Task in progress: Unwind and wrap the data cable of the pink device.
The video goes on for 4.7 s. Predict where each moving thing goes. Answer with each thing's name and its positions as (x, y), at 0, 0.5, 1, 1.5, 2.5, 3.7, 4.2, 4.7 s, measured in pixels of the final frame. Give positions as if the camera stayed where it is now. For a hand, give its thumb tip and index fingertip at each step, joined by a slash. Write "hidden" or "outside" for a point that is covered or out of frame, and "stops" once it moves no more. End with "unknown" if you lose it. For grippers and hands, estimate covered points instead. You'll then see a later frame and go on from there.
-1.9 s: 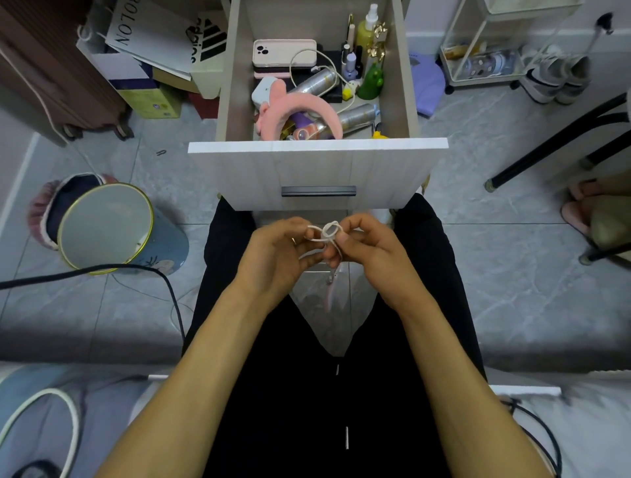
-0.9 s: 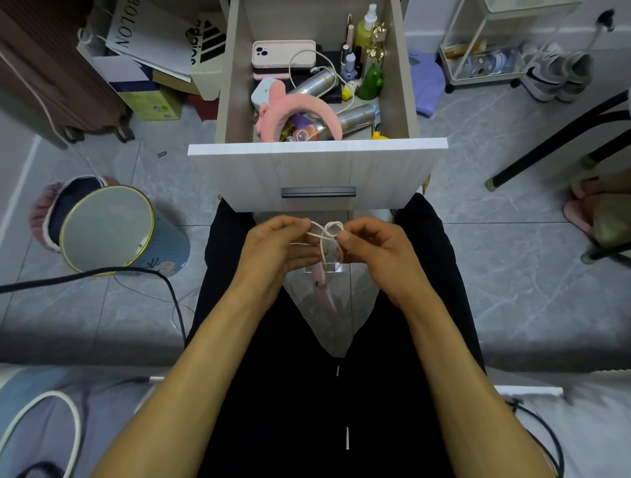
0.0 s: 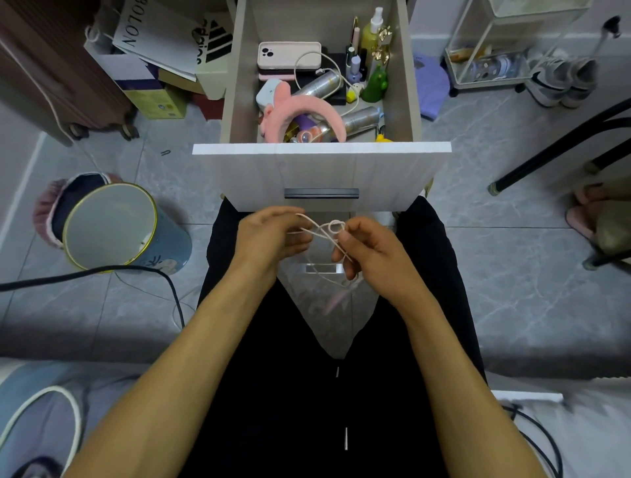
flat pink oval device: (340, 295) (355, 290) (330, 283) (312, 286) (311, 286) (311, 291) (316, 253) (306, 274)
pale pink data cable: (330, 232) (333, 231) (333, 231) (333, 230) (332, 239) (327, 228) (332, 218) (310, 214)
left hand: (304, 221)/(306, 212) (301, 218)/(308, 217) (307, 220)/(312, 236) (312, 215)/(318, 226) (304, 229)/(312, 230) (307, 219)/(310, 225) (305, 212)/(306, 215) (306, 188)/(309, 197)
right hand: (342, 233)/(337, 241) (351, 231)/(343, 238) (355, 232)/(349, 241) (348, 226)/(348, 237) (364, 222)/(358, 252) (376, 202)/(362, 216) (391, 191)/(376, 205) (347, 210)/(343, 217)

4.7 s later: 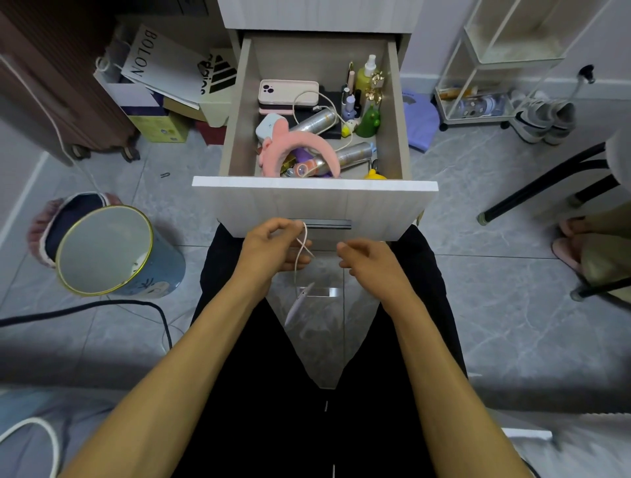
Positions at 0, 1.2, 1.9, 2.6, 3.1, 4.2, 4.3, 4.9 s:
flat pink oval device: (298, 306) (285, 293) hidden hidden (333, 307) (311, 311) (315, 312) (323, 312)
pale pink data cable: (303, 246) (268, 251) (315, 261) (329, 263) (334, 259) (320, 257) (329, 266) (317, 264)
left hand: (300, 221)/(302, 229) (250, 233)/(255, 236) (310, 255)/(315, 255) (321, 261)/(332, 260) (324, 259)/(330, 258) (308, 255)/(295, 255) (320, 270)/(320, 267) (278, 244)/(288, 252)
right hand: (339, 243)/(335, 249) (314, 254)/(308, 255) (321, 261)/(308, 262) (331, 263)/(333, 263) (336, 258)/(335, 261) (334, 257)/(330, 259) (341, 263)/(337, 266) (345, 265)/(341, 268)

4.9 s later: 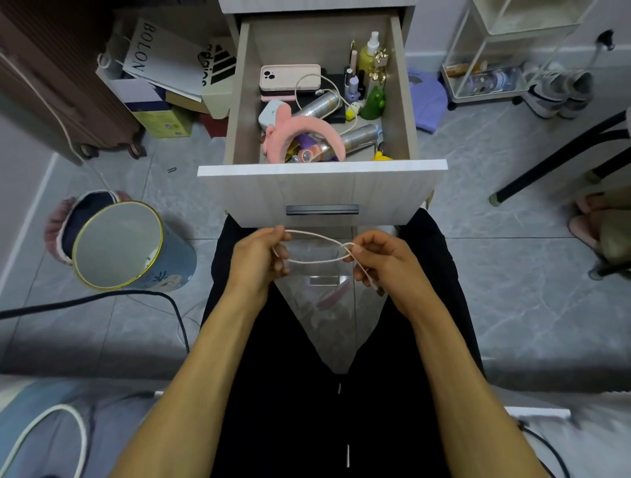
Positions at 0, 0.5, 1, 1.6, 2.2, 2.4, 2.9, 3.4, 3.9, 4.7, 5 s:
flat pink oval device: (333, 296) (335, 293) (337, 290) (349, 278) (318, 287) (323, 286) (348, 272) (349, 267) (337, 254) (316, 233) (292, 214)
pale pink data cable: (325, 248) (342, 260) (313, 277) (352, 254) (310, 225) (309, 234) (308, 218) (298, 214) (316, 221) (334, 223) (341, 232)
left hand: (286, 230)/(295, 238) (332, 244)/(339, 245) (279, 238)/(287, 234) (346, 250)/(347, 244) (291, 226)/(294, 232) (316, 235)/(317, 241) (281, 207)/(287, 210) (267, 212)/(272, 206) (283, 216)/(296, 218) (309, 229)/(313, 216) (277, 212)/(276, 198)
right hand: (354, 248)/(349, 252) (349, 253)/(344, 258) (360, 250)/(357, 256) (352, 238)/(350, 241) (328, 236)/(325, 237) (319, 233)/(313, 239) (328, 224)/(328, 242) (339, 225)/(342, 239) (349, 241)/(354, 246) (324, 223)/(336, 221) (332, 224)/(323, 219)

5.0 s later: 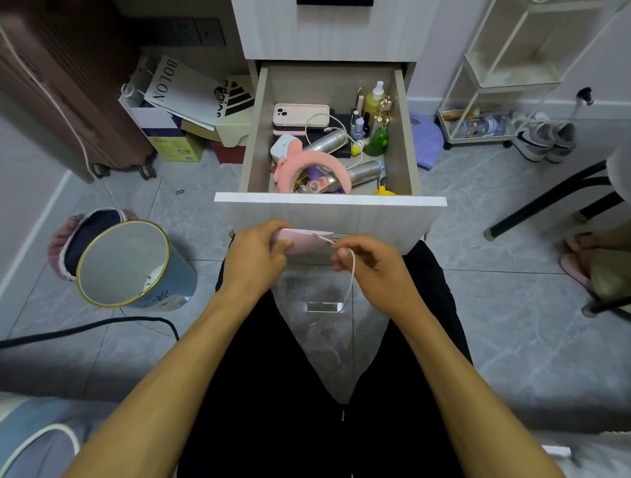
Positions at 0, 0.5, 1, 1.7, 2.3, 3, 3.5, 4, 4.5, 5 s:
flat pink oval device: (302, 240) (308, 260) (292, 225) (318, 263) (302, 233) (314, 241) (314, 245) (328, 225) (314, 226) (320, 217)
pale pink data cable: (349, 260) (333, 234) (330, 248) (337, 258) (321, 233) (325, 240) (327, 248) (334, 222) (326, 227) (326, 216)
left hand: (288, 238)/(287, 225) (284, 256)/(292, 246) (272, 228)/(271, 220) (289, 255)/(304, 244) (278, 239)/(282, 226) (285, 245)/(292, 227) (296, 239)/(306, 226) (298, 232)/(308, 217) (296, 224)/(299, 206) (292, 229)/(296, 213)
right hand: (341, 252)/(333, 247) (359, 225)/(355, 223) (345, 251)/(347, 262) (339, 233)/(347, 237) (326, 257)/(333, 271) (341, 250)/(332, 253) (321, 244)/(333, 246) (343, 232)/(337, 230) (326, 234)/(337, 245) (333, 237)/(328, 244)

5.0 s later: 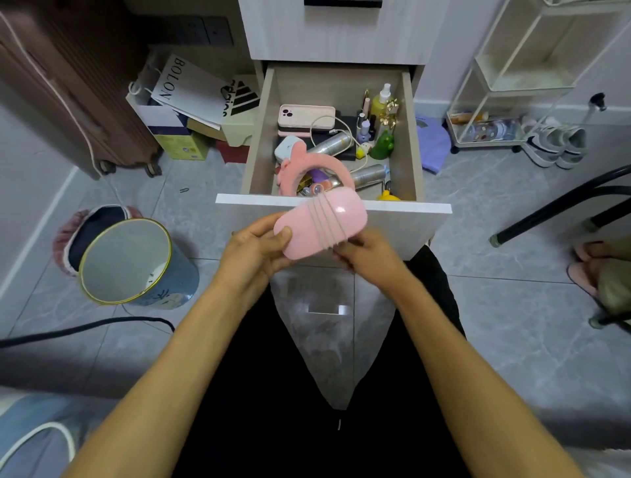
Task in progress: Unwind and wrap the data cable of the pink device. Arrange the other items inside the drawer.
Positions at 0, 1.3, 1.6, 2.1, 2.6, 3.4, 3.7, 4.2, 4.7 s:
flat pink oval device: (320, 223) (325, 200) (347, 141) (318, 97) (307, 117) stops
pale pink data cable: (326, 222) (337, 198) (355, 137) (323, 92) (312, 113) stops
pink plush headband: (313, 164) (313, 164) (313, 164) (313, 164) (313, 164) (313, 164) (313, 164) (313, 164) (332, 165)
white rounded square case: (287, 150) (287, 150) (287, 150) (287, 150) (287, 150) (287, 150) (287, 150) (301, 150) (296, 153)
left hand: (292, 234)/(297, 218) (301, 192)/(304, 175) (298, 137)/(301, 133) (291, 111)/(292, 114) (292, 112)/(293, 115) (289, 112)/(288, 119) (292, 132)/(287, 134) (303, 157)/(302, 140) (291, 166)/(311, 143)
right hand: (334, 243)/(329, 250) (320, 197)/(338, 188) (340, 131)/(347, 135) (303, 83)/(323, 91) (296, 106)/(318, 114) (320, 115)/(323, 113) (333, 133)/(329, 131) (316, 156)/(322, 150) (357, 161)/(360, 156)

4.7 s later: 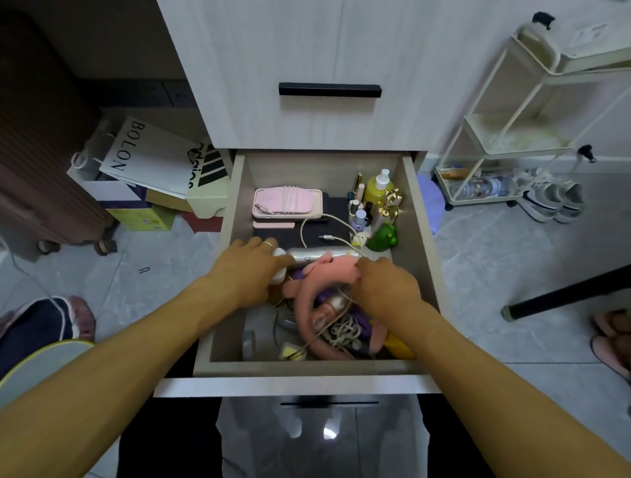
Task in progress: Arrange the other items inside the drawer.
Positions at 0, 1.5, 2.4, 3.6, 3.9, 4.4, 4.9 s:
pink plush headband: (325, 279) (364, 273) (358, 290) (359, 308) stops
silver spray can with orange top: (320, 257) (375, 234) (398, 240) (401, 253) (393, 255) (393, 266) (394, 268)
white rounded square case: (277, 265) (304, 259) (303, 251) (330, 262) (314, 264) (325, 273) (325, 265)
small red and gold box: (277, 294) (277, 294) (277, 294) (277, 294) (268, 300) (274, 294) (289, 266)
left hand: (271, 286)/(296, 251) (301, 282)/(305, 244) (304, 273)/(306, 222) (293, 308)/(313, 291) (274, 289)/(280, 270) (277, 310)/(282, 268) (294, 276)/(280, 253)
right hand: (358, 277)/(360, 265) (364, 241)/(369, 226) (309, 238)/(316, 235) (334, 257)/(339, 245) (317, 258)/(324, 247) (332, 267)/(335, 259) (331, 266)/(341, 258)

